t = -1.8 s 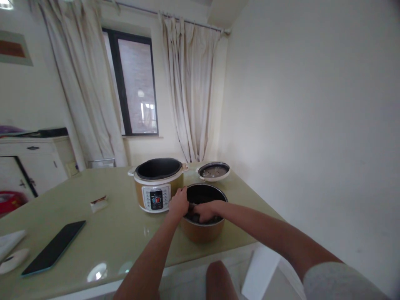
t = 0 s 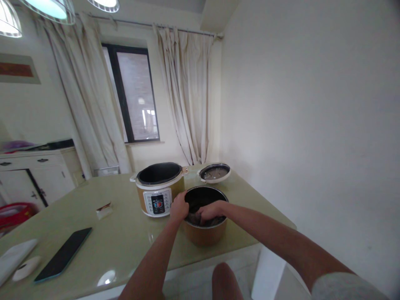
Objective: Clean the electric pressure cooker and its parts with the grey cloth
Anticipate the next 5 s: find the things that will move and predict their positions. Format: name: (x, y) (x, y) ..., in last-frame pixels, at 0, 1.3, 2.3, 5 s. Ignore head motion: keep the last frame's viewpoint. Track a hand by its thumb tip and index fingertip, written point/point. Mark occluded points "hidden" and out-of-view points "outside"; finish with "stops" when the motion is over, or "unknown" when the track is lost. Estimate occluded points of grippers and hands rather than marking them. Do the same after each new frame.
grey cloth: (196, 218) (203, 217) (231, 227) (232, 209)
left hand: (182, 203)/(187, 191) (184, 203)/(189, 192) (219, 223)/(207, 227) (207, 228)/(200, 235)
right hand: (199, 227)/(195, 228) (200, 223)/(195, 218) (224, 229)/(229, 211) (231, 199)/(227, 206)

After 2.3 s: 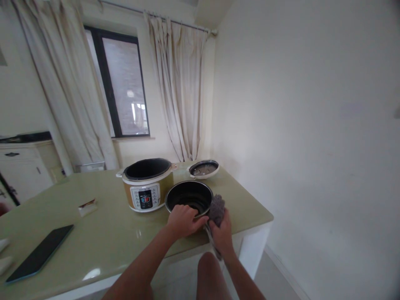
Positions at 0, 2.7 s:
grey cloth: (216, 218) (218, 202)
left hand: (204, 215)/(193, 219) (193, 220)/(186, 226)
right hand: (210, 220)/(215, 204) (217, 193)/(214, 199)

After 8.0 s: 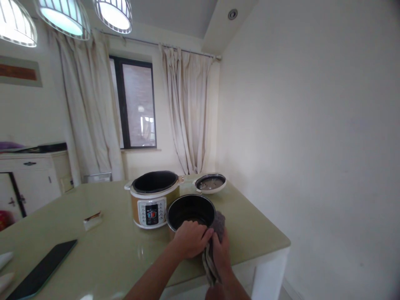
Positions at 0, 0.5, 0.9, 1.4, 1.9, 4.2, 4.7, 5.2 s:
grey cloth: (214, 238) (222, 229) (205, 253) (210, 251) (215, 249) hidden (227, 233) (217, 244)
left hand: (211, 230)/(203, 237) (202, 232)/(190, 242) (203, 229)/(202, 231) (211, 247)/(203, 245) (204, 252)/(198, 249) (213, 245)/(203, 243) (195, 247)/(195, 235) (217, 231)/(210, 234)
right hand: (212, 229)/(213, 224) (219, 214)/(215, 218) (198, 258)/(208, 241) unknown

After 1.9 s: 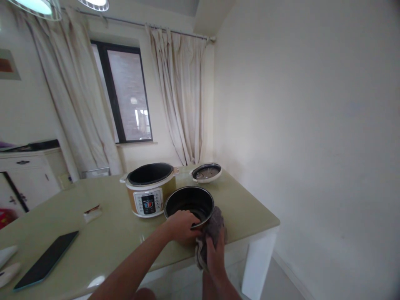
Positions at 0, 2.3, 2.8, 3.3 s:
grey cloth: (211, 232) hidden (221, 218) (212, 228)
left hand: (199, 235)/(194, 233) (207, 229)/(199, 227) (191, 231)/(191, 221) (211, 216)/(205, 219)

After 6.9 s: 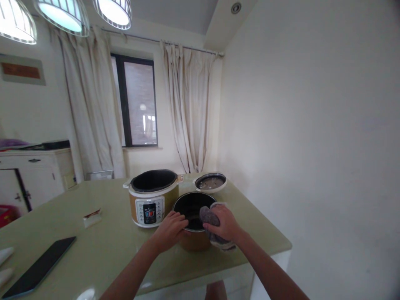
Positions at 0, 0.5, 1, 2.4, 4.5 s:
left hand: (189, 231)/(185, 230) (187, 232)/(187, 203) (205, 244)/(199, 226) (201, 239)/(195, 225) unknown

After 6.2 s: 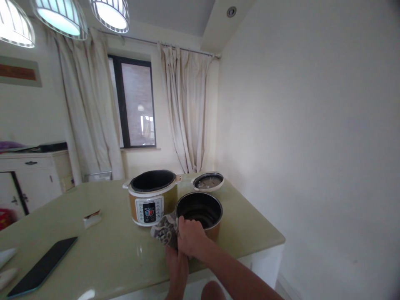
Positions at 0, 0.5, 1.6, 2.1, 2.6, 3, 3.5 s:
grey cloth: (167, 232) hidden (166, 222) (169, 224) (171, 223) (174, 220) hidden
right hand: (181, 234)/(181, 225) (192, 236)/(198, 235) (163, 234)/(181, 228) (177, 237)/(191, 229) (187, 242)/(199, 233) (190, 225)/(198, 227) (182, 239)/(196, 231)

